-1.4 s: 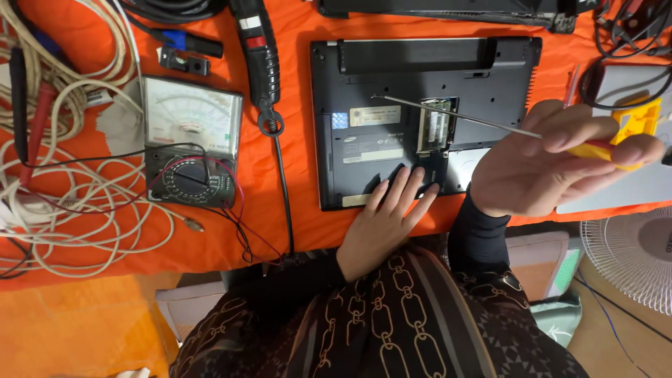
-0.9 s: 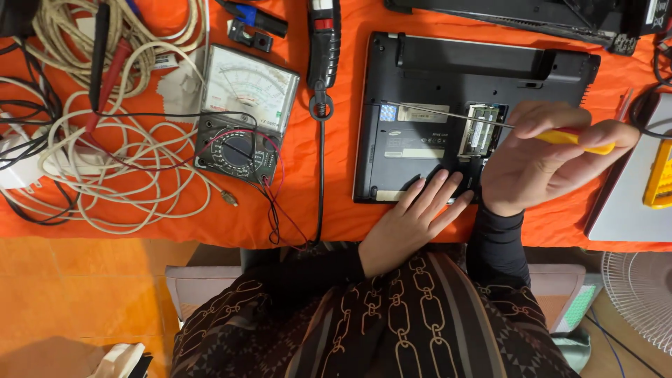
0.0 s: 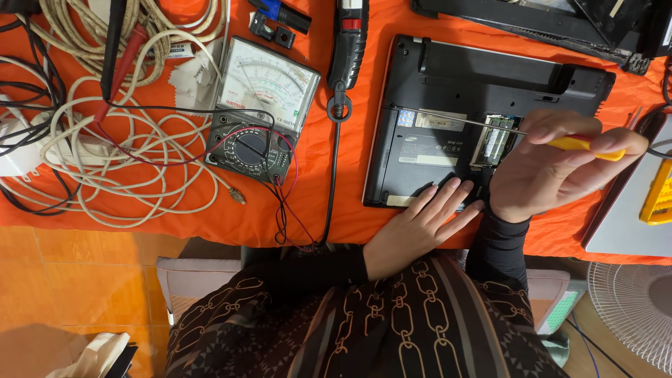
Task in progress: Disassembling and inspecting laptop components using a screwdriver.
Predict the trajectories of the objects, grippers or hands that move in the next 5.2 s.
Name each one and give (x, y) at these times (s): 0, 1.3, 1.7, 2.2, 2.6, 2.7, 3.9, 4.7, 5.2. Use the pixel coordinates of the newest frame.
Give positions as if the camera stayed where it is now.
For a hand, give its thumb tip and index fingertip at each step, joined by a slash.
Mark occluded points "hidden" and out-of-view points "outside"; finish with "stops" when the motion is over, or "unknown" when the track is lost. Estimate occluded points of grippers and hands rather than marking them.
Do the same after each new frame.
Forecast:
yellow-handled screwdriver: (512, 131) (509, 137) (502, 137) (465, 128) (468, 150) (477, 161) (485, 190) (472, 206) (473, 199)
left hand: (451, 232)/(476, 203) (454, 224)/(480, 198) (455, 220)/(483, 196) (452, 229)/(477, 202) (447, 237)/(466, 212) (445, 237)/(462, 212) (443, 254)/(478, 229) (444, 258)/(481, 237) (442, 246)/(474, 226)
right hand: (585, 159)/(588, 140) (557, 164)/(580, 154) (549, 162)/(573, 150) (463, 136)/(491, 105) (451, 138)/(477, 130) (479, 153)/(497, 139) (498, 170)/(533, 171) (474, 185)/(518, 186) (486, 178)/(529, 186)

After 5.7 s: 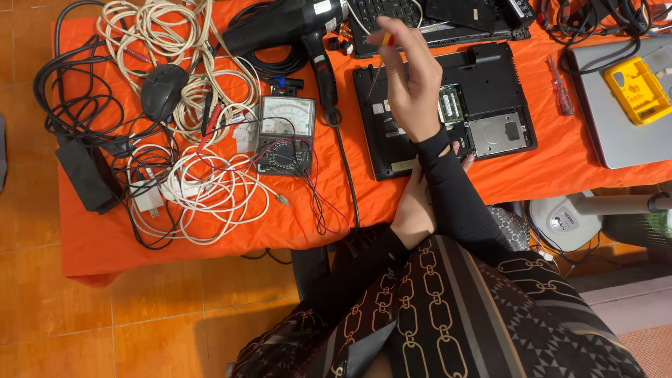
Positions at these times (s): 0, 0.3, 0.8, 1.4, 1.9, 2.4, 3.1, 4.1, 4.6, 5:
right hand: (380, 47)/(380, 19) (378, 52)/(374, 29) (383, 49)/(377, 26) (373, 53)/(375, 32) (379, 47)/(374, 28) (373, 52)/(372, 31) (381, 52)/(374, 29) (377, 52)/(376, 28) (376, 47)/(369, 24) (379, 45)/(369, 23)

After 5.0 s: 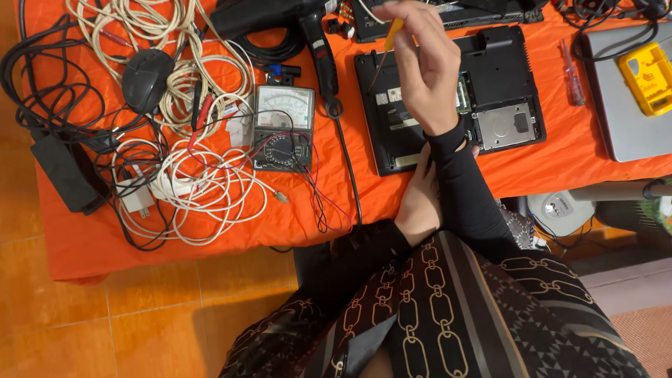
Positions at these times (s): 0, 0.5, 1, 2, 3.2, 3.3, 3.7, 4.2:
right hand: (392, 35)/(383, 10) (389, 33)/(380, 11) (385, 34)/(385, 11) (381, 38)/(387, 12) (385, 40)/(391, 5) (385, 39)/(393, 4) (382, 39)/(395, 5) (380, 47)/(393, 17)

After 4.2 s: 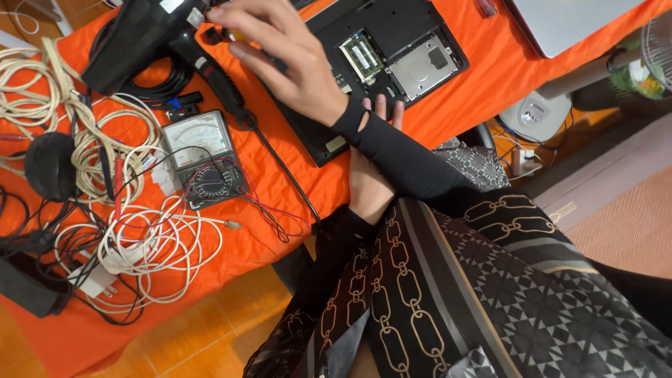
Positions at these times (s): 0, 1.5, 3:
left hand: (417, 145)/(397, 102) (407, 153)/(406, 103) (351, 83)/(317, 61)
right hand: (235, 46)/(219, 15) outside/(521, 1) outside

